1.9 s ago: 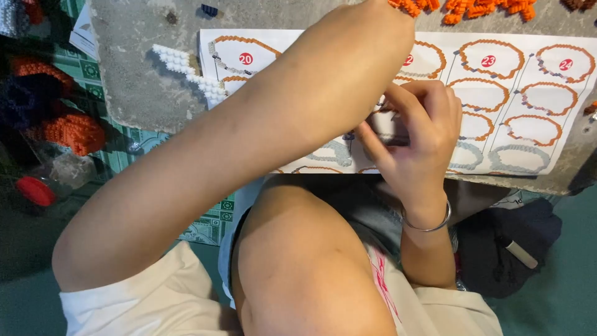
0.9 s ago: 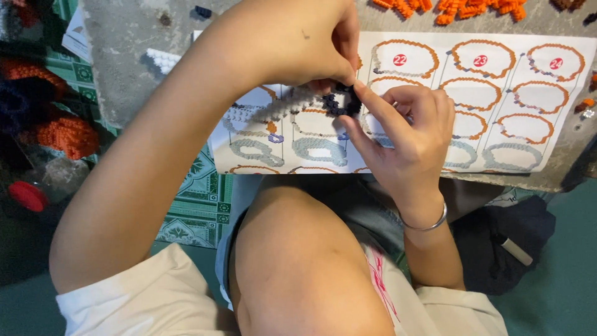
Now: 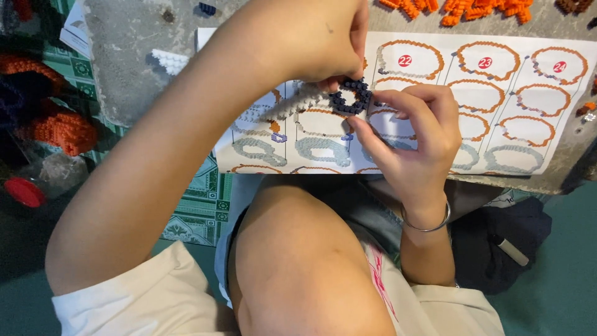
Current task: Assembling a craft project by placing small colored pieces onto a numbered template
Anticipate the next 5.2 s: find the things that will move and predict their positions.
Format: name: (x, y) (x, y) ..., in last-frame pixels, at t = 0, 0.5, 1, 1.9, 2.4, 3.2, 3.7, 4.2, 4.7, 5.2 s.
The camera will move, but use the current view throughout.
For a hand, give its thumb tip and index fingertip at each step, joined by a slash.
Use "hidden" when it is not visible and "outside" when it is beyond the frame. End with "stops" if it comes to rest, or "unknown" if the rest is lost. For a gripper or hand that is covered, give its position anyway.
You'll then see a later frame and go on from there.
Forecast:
white and navy brick assembly: (274, 113) (274, 112) (282, 111) (271, 114) (276, 112) (275, 114) (308, 102) (193, 81) (187, 78) (348, 100)
long navy brick: hidden hidden hidden hidden hidden hidden (326, 80) (331, 85) (328, 75) (336, 86)
left hand: (353, 70)/(351, 75) (360, 73)/(352, 75) (360, 73)/(351, 55) outside/(116, 19) outside/(278, 5) outside/(288, 9) (321, 68)/(320, 66) (329, 88)/(331, 83) (322, 80)/(333, 67) (331, 93)/(338, 80)
right hand: (355, 111)/(380, 93) (361, 110)/(379, 91) (359, 108)/(378, 91) (363, 112)/(369, 92) (370, 110)/(377, 100) stops

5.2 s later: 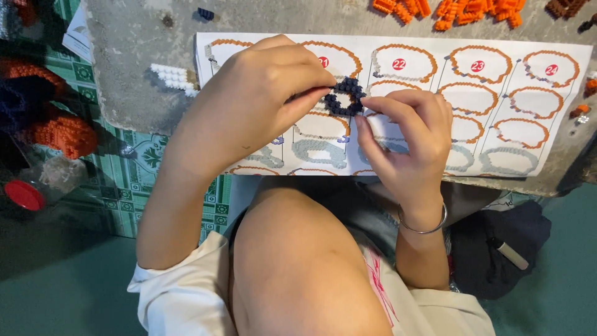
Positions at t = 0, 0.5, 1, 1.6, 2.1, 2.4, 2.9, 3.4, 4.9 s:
white and navy brick assembly: (343, 103) (344, 103) (344, 104) (343, 105) (215, 103) (266, 116) (292, 120) (342, 116) (306, 117)
long navy brick: (331, 89) (340, 88) (342, 88) (342, 87) (335, 87) (331, 87) (360, 89) (411, 87) (375, 79)
left hand: (326, 95)/(333, 83) (323, 96)/(335, 84) (323, 94)/(322, 99) (320, 92)/(308, 103) (313, 99)/(312, 107) (133, 43)/(144, 18) (154, 119)/(166, 107) (150, 106)/(157, 88) (168, 111)/(176, 97)
right hand: (363, 112)/(369, 102) (362, 112)/(369, 101) (363, 113)/(368, 103) (362, 113)/(368, 103) (363, 113)/(369, 105) (349, 119)/(368, 101) (370, 113)/(374, 109) (421, 117)/(424, 105) (395, 108)/(392, 101)

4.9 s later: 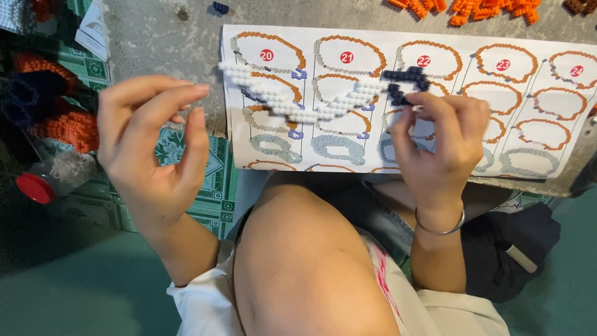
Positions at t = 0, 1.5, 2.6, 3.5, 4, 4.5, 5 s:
white and navy brick assembly: (323, 113) (366, 116) (382, 118) (344, 119) stops
long navy brick: (396, 75) (439, 79) (457, 80) (433, 85) hidden hidden hidden
left hand: (191, 102)/(199, 89) (227, 85)/(207, 78) (226, 51)/(236, 32) (207, 56)/(219, 40) (187, 67)/(192, 52) (175, 73)/(178, 62) (232, 71)/(237, 64)
right hand: (414, 104)/(413, 98) (455, 104)/(452, 99) (476, 106)/(485, 83) (473, 97)/(506, 65) (415, 14)/(433, 16) (418, 20)/(428, 31) (349, 92)/(336, 81)

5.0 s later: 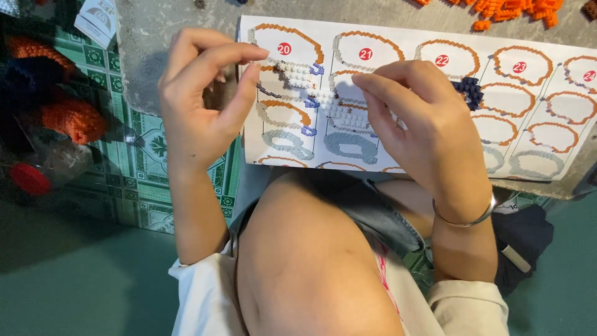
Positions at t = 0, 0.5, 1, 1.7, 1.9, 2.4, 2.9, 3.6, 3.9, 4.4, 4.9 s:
white and navy brick assembly: (356, 117) (375, 121) (376, 121) (370, 122) (362, 120) (368, 126) (370, 124) (363, 128) (398, 137) stops
small orange brick: hidden hidden hidden hidden hidden hidden (365, 82) (368, 104) (373, 107) (389, 104) (391, 104)
left hand: (255, 62)/(261, 55) (226, 51)/(238, 49) (242, 62)/(252, 54) (308, 73)/(310, 69) (314, 78)/(314, 81) (227, 40)/(232, 34) (216, 38)/(225, 33) (215, 36)/(223, 34) stops
right hand: (372, 88)/(361, 76) (396, 109)/(383, 100) (392, 91)/(373, 89) (376, 99)/(360, 87) (370, 103)/(358, 93) (372, 96)/(353, 81) (374, 89)/(366, 67) (377, 102)/(376, 101) (382, 103)/(384, 106) (396, 104)/(399, 103) (400, 104)/(403, 103)

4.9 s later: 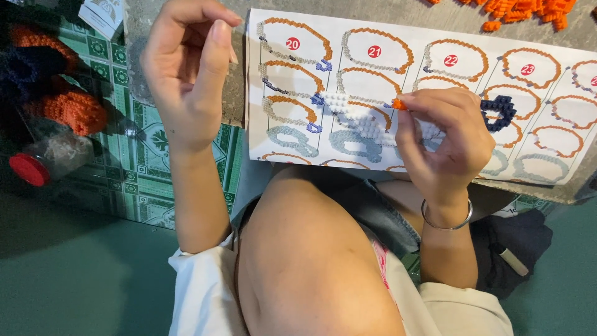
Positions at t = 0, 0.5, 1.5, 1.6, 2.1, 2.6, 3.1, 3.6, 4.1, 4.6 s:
small orange brick: (398, 104) (392, 107) (454, 101) (454, 101) (453, 99) (446, 100) (392, 96) stops
left hand: (222, 29)/(231, 24) (215, 67)/(220, 60) (249, 112)/(263, 106) (250, 111)/(264, 106) (250, 105)/(261, 99) (252, 107)/(262, 104) (246, 105)/(255, 112) (246, 104)/(255, 111) (248, 103)/(257, 109) (251, 101)/(260, 102)
right hand: (407, 105)/(411, 103) (400, 102)/(400, 105) (458, 103)/(465, 102) (458, 106)/(466, 102) (458, 105)/(465, 100) (448, 107)/(460, 102) (401, 91)/(401, 95) (403, 89)/(403, 93) stops

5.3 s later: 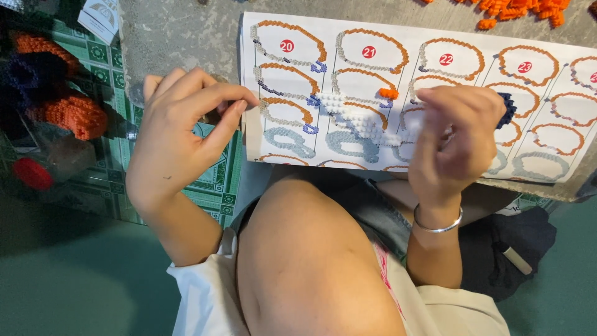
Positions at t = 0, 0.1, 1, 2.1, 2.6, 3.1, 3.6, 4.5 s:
white and navy brick assembly: (396, 138) (396, 138) (404, 138) (384, 129) (378, 121) (350, 112) (338, 105) (395, 132)
long navy brick: hidden hidden (480, 110) (479, 98) (478, 98) (475, 96) stops
numbered instruction sheet: (426, 101) (426, 101) (423, 104) (419, 96) stops
left hand: (244, 103)/(255, 104) (244, 104)/(255, 104) (262, 118)/(267, 60) (256, 115)/(258, 59) stops
right hand: (437, 102)/(423, 98) (475, 127)/(450, 105) (411, 162)/(384, 154) (407, 143)/(375, 131) (405, 135)/(368, 125) (381, 123)/(352, 112) (368, 116)/(339, 103) (303, 136)/(271, 126)

